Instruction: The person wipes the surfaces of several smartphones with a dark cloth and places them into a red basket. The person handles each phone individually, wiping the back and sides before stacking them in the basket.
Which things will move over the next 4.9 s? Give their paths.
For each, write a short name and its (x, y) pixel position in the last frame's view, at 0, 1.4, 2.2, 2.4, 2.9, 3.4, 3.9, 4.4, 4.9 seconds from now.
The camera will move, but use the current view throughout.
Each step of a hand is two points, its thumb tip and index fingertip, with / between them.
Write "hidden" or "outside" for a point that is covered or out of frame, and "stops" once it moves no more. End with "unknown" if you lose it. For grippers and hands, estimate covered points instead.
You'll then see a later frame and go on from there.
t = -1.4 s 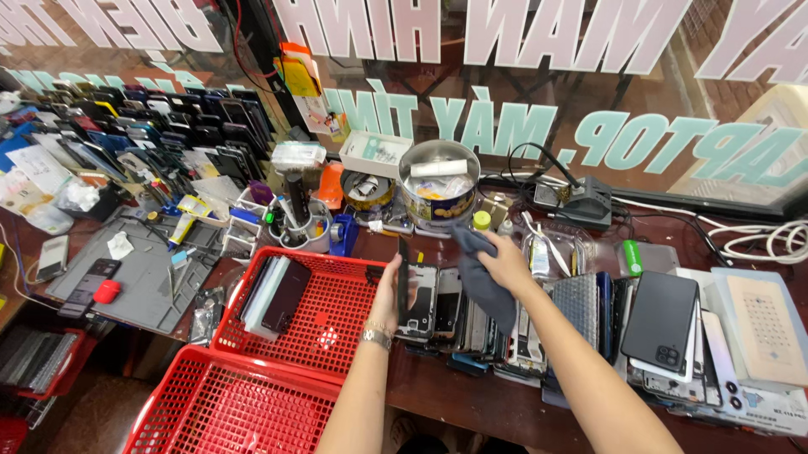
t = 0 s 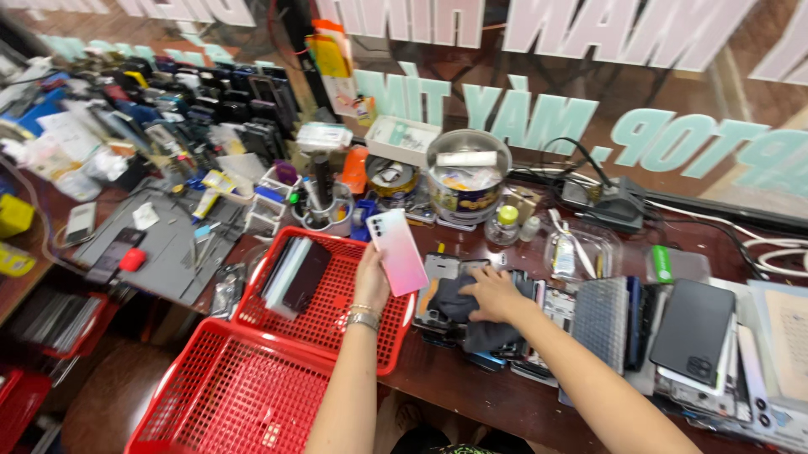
dark gray cloth: (480, 309) (490, 302) (480, 313) (481, 310) (504, 277) (494, 282) (438, 257) (450, 238) (465, 246)
pink gradient phone: (398, 252) (310, 278) stops
gray patterned phone: (439, 271) (439, 271) (439, 271) (439, 271) (444, 289) (443, 283) (438, 295) (430, 269) (437, 264)
left hand: (382, 250)/(388, 234) (294, 300)/(290, 295) (433, 275)/(425, 267) (447, 291)/(422, 271) (442, 286)/(420, 271) (441, 281)/(427, 282) (420, 253)/(446, 251) (409, 243)/(434, 247) (423, 257)/(427, 248)
right hand: (471, 312)/(455, 288) (326, 267)/(327, 246) (463, 316)/(458, 267) (483, 320)/(463, 279) (509, 263)/(513, 237) (500, 264)/(504, 247) (444, 279)/(447, 250) (457, 255)/(454, 226) (464, 245)/(475, 214)

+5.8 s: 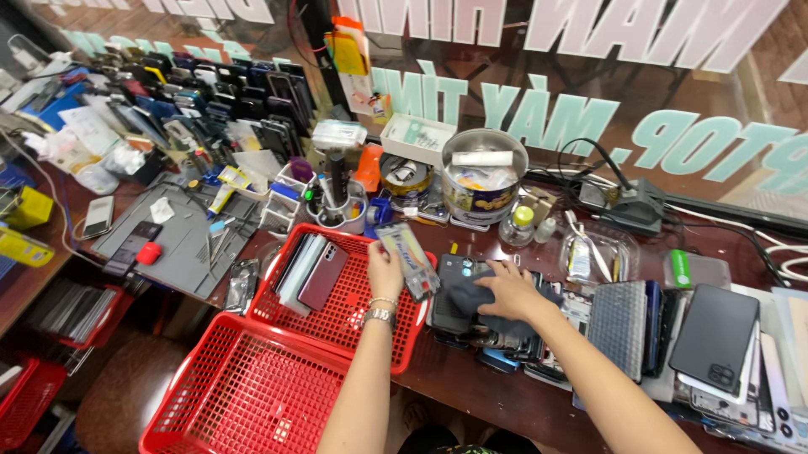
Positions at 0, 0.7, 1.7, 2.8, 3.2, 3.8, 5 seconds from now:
dark gray cloth: (486, 303) (506, 298) (506, 298) (505, 288) (519, 282) (516, 274) (536, 321)
gray patterned phone: (408, 260) (339, 273) (321, 263) (316, 277) stops
dark blue phone: (454, 280) (454, 280) (454, 280) (453, 279) (449, 266) (476, 265) (474, 236)
left hand: (394, 250)/(386, 245) (321, 296)/(323, 288) (315, 289)/(303, 276) (467, 297)/(438, 277) (467, 281)/(434, 261) (454, 253)/(483, 261) (498, 258)/(442, 216)
right hand: (483, 310)/(473, 278) (355, 255)/(356, 242) (334, 278)/(340, 268) (505, 287)/(508, 259) (523, 258)/(533, 242) (512, 241)/(530, 226) (503, 242)/(507, 226)

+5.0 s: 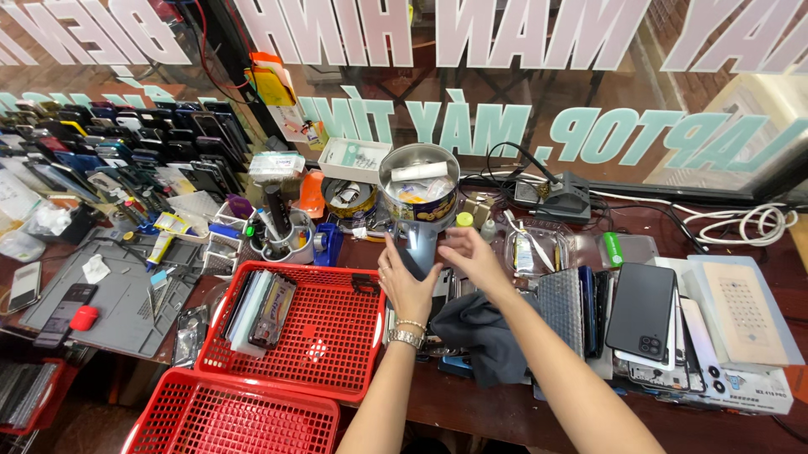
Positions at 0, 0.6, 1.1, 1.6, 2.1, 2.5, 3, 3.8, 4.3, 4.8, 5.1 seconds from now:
dark gray cloth: (482, 334) (482, 334) (482, 334) (482, 334) (482, 334) (482, 334) (482, 334) (493, 344) (477, 317) (469, 284) (471, 264)
dark blue phone: (415, 250) (413, 296) (396, 297) (347, 294) (282, 303) (277, 300) (279, 296) (275, 311) stops
yellow phone: hidden hidden hidden (398, 306) (398, 306) (398, 306) (398, 306) (409, 288) (411, 284) (427, 294) (429, 288)
left hand: (441, 268)/(382, 234) (403, 252)/(406, 264) (373, 259)/(379, 266) (337, 289)/(331, 282) (265, 326)/(267, 319) (268, 329)/(261, 316) (278, 317)/(261, 297) (433, 314)/(401, 277) (392, 278)/(416, 268) (420, 285)/(425, 272) (426, 282)/(429, 267)
right hand: (445, 252)/(449, 235) (423, 252)/(425, 252) (393, 257)/(398, 257) (364, 258)/(359, 250) (297, 314)/(294, 304) (280, 316)/(286, 303) (285, 312)/(286, 308) (455, 338)/(457, 290) (476, 291)/(468, 261) (455, 259)/(455, 234) (461, 233)/(468, 220)

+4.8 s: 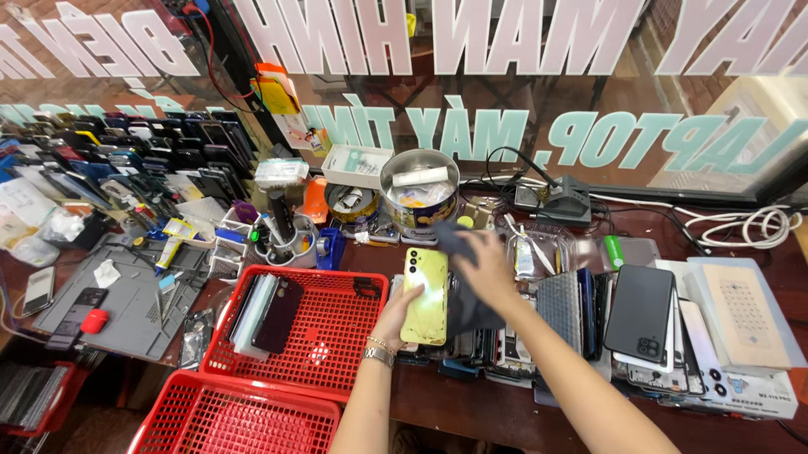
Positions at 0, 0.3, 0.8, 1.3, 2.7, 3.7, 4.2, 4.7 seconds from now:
dark gray cloth: (467, 284) (469, 265) (407, 267) (448, 290) (450, 307) (450, 307) (450, 307) (451, 334)
yellow phone: (425, 295) (427, 289) (383, 252) (424, 268) (319, 296) (284, 305) (279, 311) (279, 311)
left hand: (419, 286)/(424, 274) (425, 284)/(428, 269) (378, 251)/(382, 241) (415, 261)/(425, 260) (314, 311)/(311, 294) (266, 330)/(260, 326) (305, 297)/(298, 290) (389, 288)/(387, 285)
right hand: (453, 260)/(453, 236) (459, 235)/(466, 221) (415, 293)/(413, 265) (441, 239)/(438, 231) (325, 272)/(328, 272) (293, 318)/(293, 320) (309, 291)/(307, 291) (430, 334)/(416, 291)

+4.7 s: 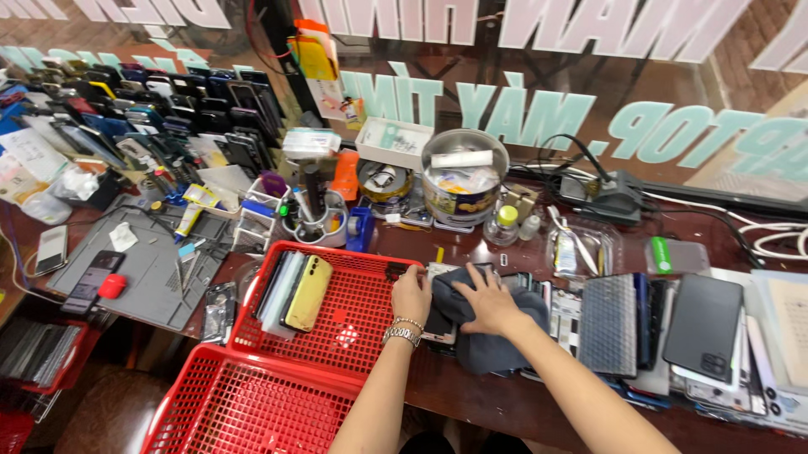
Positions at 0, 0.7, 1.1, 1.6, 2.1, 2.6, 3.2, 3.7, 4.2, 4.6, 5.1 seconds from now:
dark gray cloth: (490, 330) (514, 290) (448, 266) (491, 244) (498, 246) (465, 253) (477, 268) (463, 262) (486, 250) (487, 254) (477, 309)
iridescent white-purple phone: (438, 274) (435, 277) (430, 296) (451, 277) (449, 276) (420, 244) (426, 241) (408, 244) (442, 260) (455, 271) (441, 262)
left hand: (426, 277)/(423, 274) (446, 297)/(437, 291) (431, 274)/(438, 263) (445, 271)/(444, 257) (444, 268)/(444, 259) (414, 243)/(409, 233) (419, 244)/(416, 228) (402, 249)/(393, 235) (436, 261)/(435, 250) (448, 265)/(450, 254) (429, 256)/(432, 244)
right hand: (468, 329)/(455, 283) (531, 267)/(525, 244) (447, 289)/(449, 258) (483, 234)/(492, 205) (490, 224)/(504, 204) (454, 254)/(467, 224) (472, 253)/(481, 234) (469, 258)/(481, 230) (475, 241)/(489, 210) (496, 222)/(511, 203) (463, 284)/(476, 250)

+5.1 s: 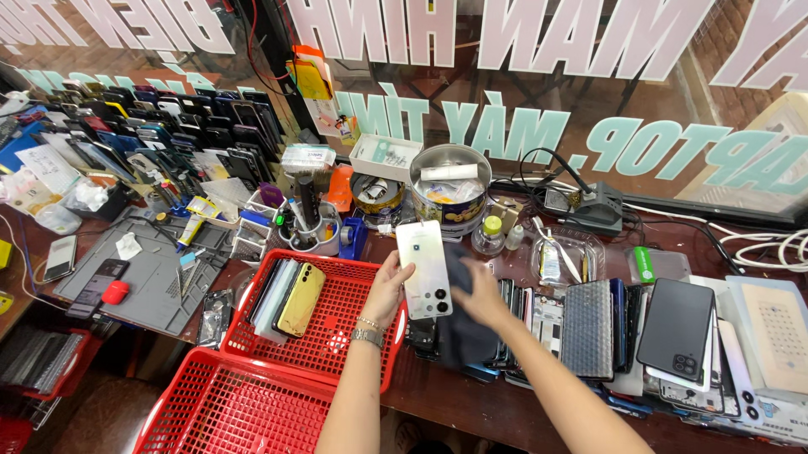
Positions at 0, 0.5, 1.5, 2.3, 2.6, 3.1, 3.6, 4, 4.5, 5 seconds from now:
dark gray cloth: (461, 315) (451, 314) (451, 314) (451, 314) (451, 314) (453, 326) (510, 269) (503, 285) (453, 264) (472, 305)
iridescent white-purple phone: (424, 269) (412, 281) (312, 297) stops
light blue phone: hidden hidden hidden hidden hidden hidden (426, 291) (434, 273) (424, 269) (406, 288)
left hand: (413, 264)/(417, 252) (407, 274)/(411, 262) (297, 327)/(290, 325) (331, 301)/(322, 299) (400, 287)/(394, 285) (423, 291)/(422, 290) (437, 312)/(430, 302) (436, 289)/(427, 292) (423, 267)/(431, 255) (404, 286)/(405, 282)
right hand: (450, 292)/(463, 260) (440, 240)/(438, 224) (333, 276)/(327, 264) (353, 277)/(349, 272) (410, 290)/(407, 268) (457, 305)/(455, 284) (527, 246)/(530, 240) (511, 260)/(513, 249) (451, 261)/(456, 237) (463, 296)/(473, 273)

